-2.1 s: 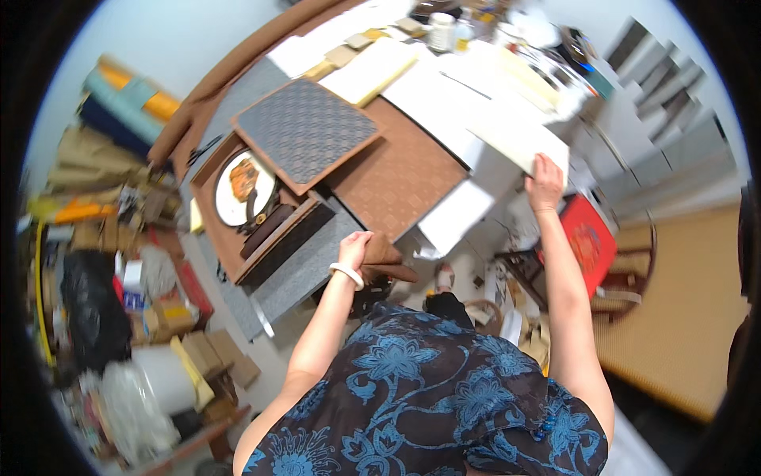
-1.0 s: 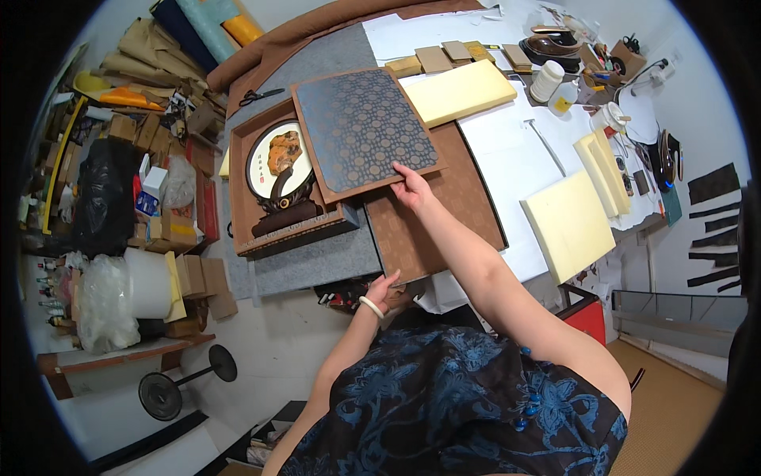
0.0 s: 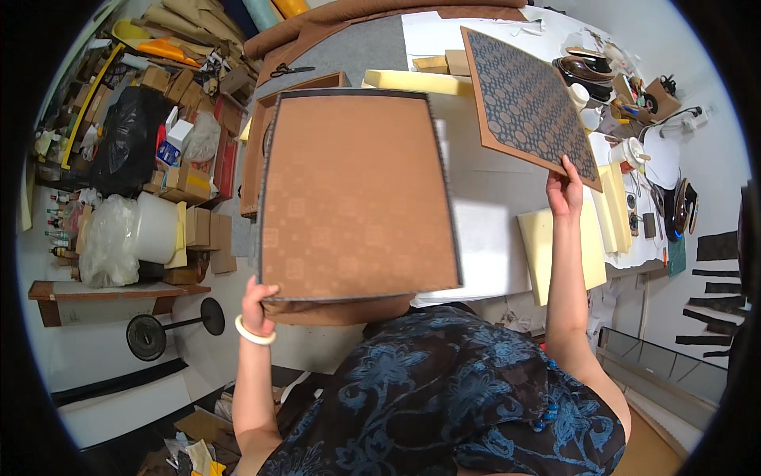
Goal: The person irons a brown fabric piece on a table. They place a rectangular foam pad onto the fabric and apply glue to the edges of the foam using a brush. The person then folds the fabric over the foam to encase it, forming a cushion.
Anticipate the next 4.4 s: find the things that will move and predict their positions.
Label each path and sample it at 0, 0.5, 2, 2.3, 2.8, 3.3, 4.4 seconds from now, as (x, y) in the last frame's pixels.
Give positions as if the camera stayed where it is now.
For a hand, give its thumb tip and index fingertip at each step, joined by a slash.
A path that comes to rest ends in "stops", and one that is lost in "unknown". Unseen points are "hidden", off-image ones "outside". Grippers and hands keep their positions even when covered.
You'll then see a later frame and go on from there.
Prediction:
patterned panel with brown border: (528, 105) (494, 144) (433, 138) (433, 138) (430, 129) (345, 108) (417, 155)
brown fabric-lined box lid: (354, 196) (290, 154) (289, 147) stops
brown fabric piece: (339, 312) (280, 262) (436, 263) (497, 259) (577, 261) (553, 248) (523, 260)
left hand: (272, 290)/(279, 267) (240, 222)/(238, 224) (412, 292)/(418, 289) (464, 231)/(464, 224) (418, 172)/(417, 169) (337, 173)/(340, 165) (477, 241)/(474, 244)
right hand: (566, 159)/(564, 154) (535, 202)/(536, 200) (420, 310)/(430, 233) (522, 279)/(525, 267) (590, 261)/(583, 254) (570, 247)/(564, 234) (581, 272)/(589, 276)

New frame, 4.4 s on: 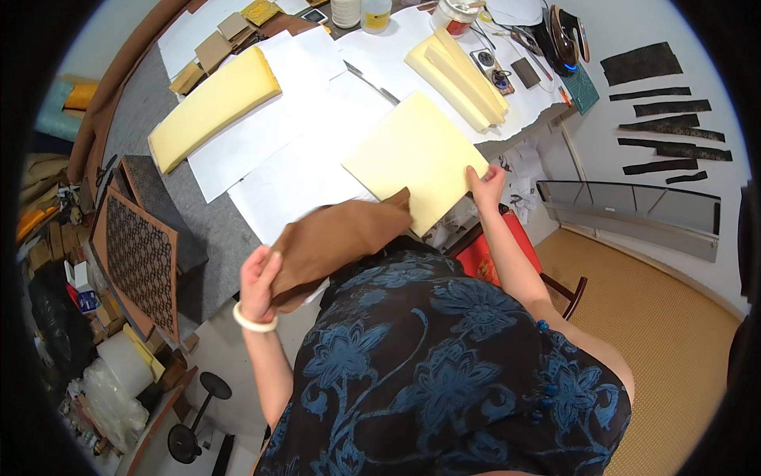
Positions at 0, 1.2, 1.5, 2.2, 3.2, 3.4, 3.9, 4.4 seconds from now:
square pale yellow foam pad: (416, 159) (594, 210) (621, 287) (592, 238) (562, 180) (556, 187) (542, 158) (550, 161)
brown fabric piece: (337, 240) (357, 154) stops
left hand: (279, 253)/(279, 258) (548, 232)/(576, 196) (595, 257)/(622, 226) (587, 226)/(588, 212) (524, 183)/(523, 160) (515, 185)/(515, 161) (499, 182)/(500, 157) (508, 188)/(506, 161)
right hand: (461, 168)/(476, 165) (595, 280)/(594, 265) (606, 348)/(612, 344) (606, 299)/(625, 308) (578, 211)/(606, 189) (601, 228)/(618, 213) (593, 226)/(610, 211) (554, 230)/(575, 216)

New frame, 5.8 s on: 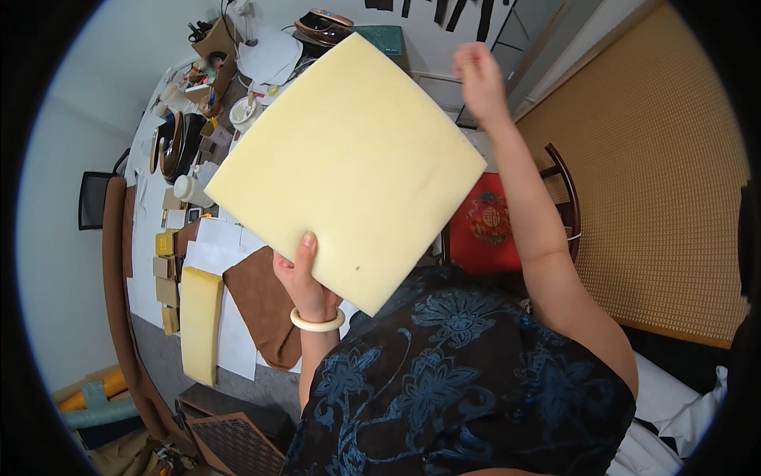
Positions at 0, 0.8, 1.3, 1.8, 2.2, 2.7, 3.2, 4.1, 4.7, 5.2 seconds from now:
square pale yellow foam pad: (347, 170) (310, 179) (279, 180) (322, 181) (330, 123) (231, 282) (249, 448) (242, 437) stops
brown fabric piece: (264, 303) (264, 303) (264, 303) (264, 303) (284, 291) (279, 285) stops
narrow foam strips: (284, 154) (284, 154) (284, 154) (284, 154) (284, 154) (284, 154) (285, 153) (359, 99) (437, 114) (416, 61)
rectangular yellow foam block: (266, 176) (266, 176) (266, 176) (266, 176) (266, 176) (266, 176) (266, 176) (266, 176) (299, 152) (327, 97)
left hand: (308, 234)/(304, 217) (288, 225)/(282, 209) (273, 212)/(266, 205) (344, 243)/(335, 237) (353, 309)/(349, 308) (265, 317)/(262, 311) (274, 470)/(273, 457) (318, 183)/(315, 203) (301, 173)/(305, 184) (328, 124)/(318, 125)
right hand: (457, 53)/(454, 67) (447, 130)/(436, 110) (356, 272)/(352, 260) (382, 150)/(373, 152) (357, 118)/(349, 121) (290, 239)/(282, 232) (313, 172)/(310, 157) (372, 119)/(375, 102) (427, 118)/(439, 116) (387, 87)/(384, 87)

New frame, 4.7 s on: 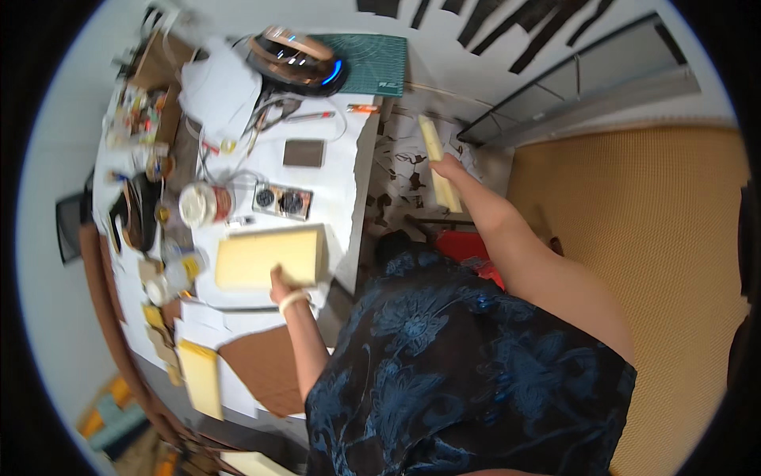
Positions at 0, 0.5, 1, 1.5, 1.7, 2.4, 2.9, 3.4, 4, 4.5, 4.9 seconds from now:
brown fabric piece: (264, 367) (264, 367) (264, 367) (283, 371) (284, 364) (280, 338) (282, 320) (282, 322) (268, 340) (253, 326) (262, 355)
narrow foam strips: (439, 164) (424, 114) hidden hidden hidden hidden hidden hidden hidden hidden hidden
rectangular yellow foam block: (270, 258) (295, 206) (349, 7) (331, 41) stops
long thin knife: (247, 309) (247, 309) (247, 309) (247, 309) (247, 309) (220, 301) (172, 241) hidden hidden hidden hidden
left hand: (276, 264)/(282, 265) (300, 242)/(288, 230) (297, 252)/(294, 244) (328, 380)/(326, 381) (331, 389)/(329, 390) (302, 282)/(283, 272) (306, 369)/(302, 378) (316, 365)/(316, 367) (284, 388)/(283, 385) (271, 395)/(270, 387) (252, 433)/(248, 426)
right hand: (426, 166)/(441, 158) (378, 164)/(375, 149) (400, 36)/(400, 9) (290, 167)/(283, 161) (297, 295)/(295, 285) (266, 279)/(258, 270) (182, 242)/(181, 232) (142, 9)/(150, 5) (123, 21)/(129, 14) (256, 264)/(259, 252) (220, 297)/(228, 293)

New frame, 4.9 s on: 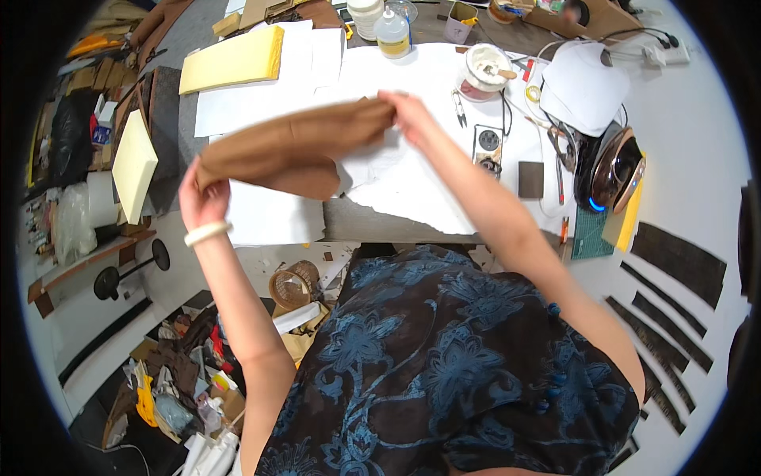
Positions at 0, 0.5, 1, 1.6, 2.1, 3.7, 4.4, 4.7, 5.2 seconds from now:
brown fabric piece: (297, 145) (339, 83) (368, 128) (366, 137) stops
black and copper cordless iron: (617, 168) (617, 168) (617, 168) (619, 162) (629, 177) (372, 191) (367, 193) (350, 148) (340, 118)
left hand: (193, 163)/(202, 154) (229, 146)/(236, 143) (301, 179)/(306, 188) (322, 195)/(316, 188) (335, 223)/(327, 199) (330, 238)/(332, 220) (317, 213)/(317, 202) (309, 141)/(314, 126) (316, 147)/(310, 123)
right hand: (375, 90)/(374, 96) (424, 75)/(424, 73) (438, 151)/(439, 151) (601, 171)/(616, 172) (638, 168)/(644, 183) (359, 213)/(355, 193) (352, 201)/(358, 181) (345, 147)/(358, 136) (329, 109)/(344, 98)

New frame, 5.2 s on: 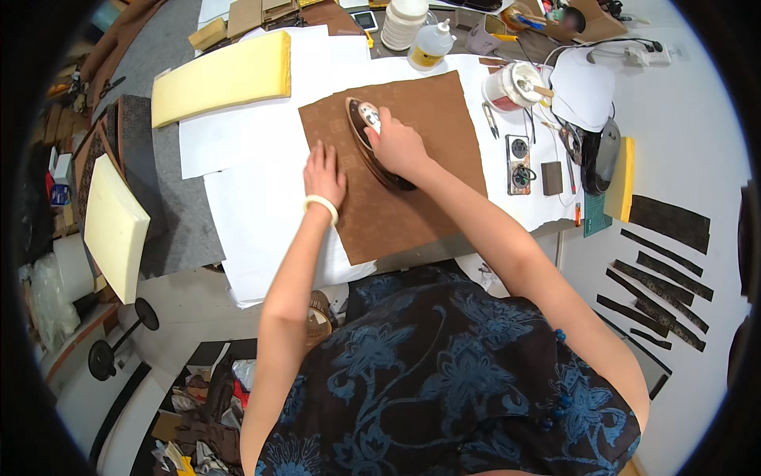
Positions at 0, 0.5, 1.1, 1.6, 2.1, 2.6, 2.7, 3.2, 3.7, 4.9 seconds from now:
black and copper cordless iron: (376, 138) (368, 136) (369, 131) (406, 222) (361, 221) (451, 203) (465, 201) (407, 199) (452, 175) (367, 145)
left hand: (339, 172)/(329, 146) (357, 209)/(336, 180) (364, 235)/(343, 203) (339, 252)/(329, 229) (335, 248)/(328, 227) (359, 254)/(347, 223) (360, 254)/(347, 224) (358, 256)/(345, 225) (359, 258)/(346, 226) (369, 259)/(357, 233)
right hand: (368, 129)/(382, 116) (371, 144)/(363, 118) (371, 137)/(359, 114) (404, 241)/(397, 216) (354, 237)/(364, 206) (454, 210)/(468, 190) (468, 206)/(481, 188) (405, 214)/(416, 187) (452, 178)/(456, 157) (369, 152)/(371, 130)

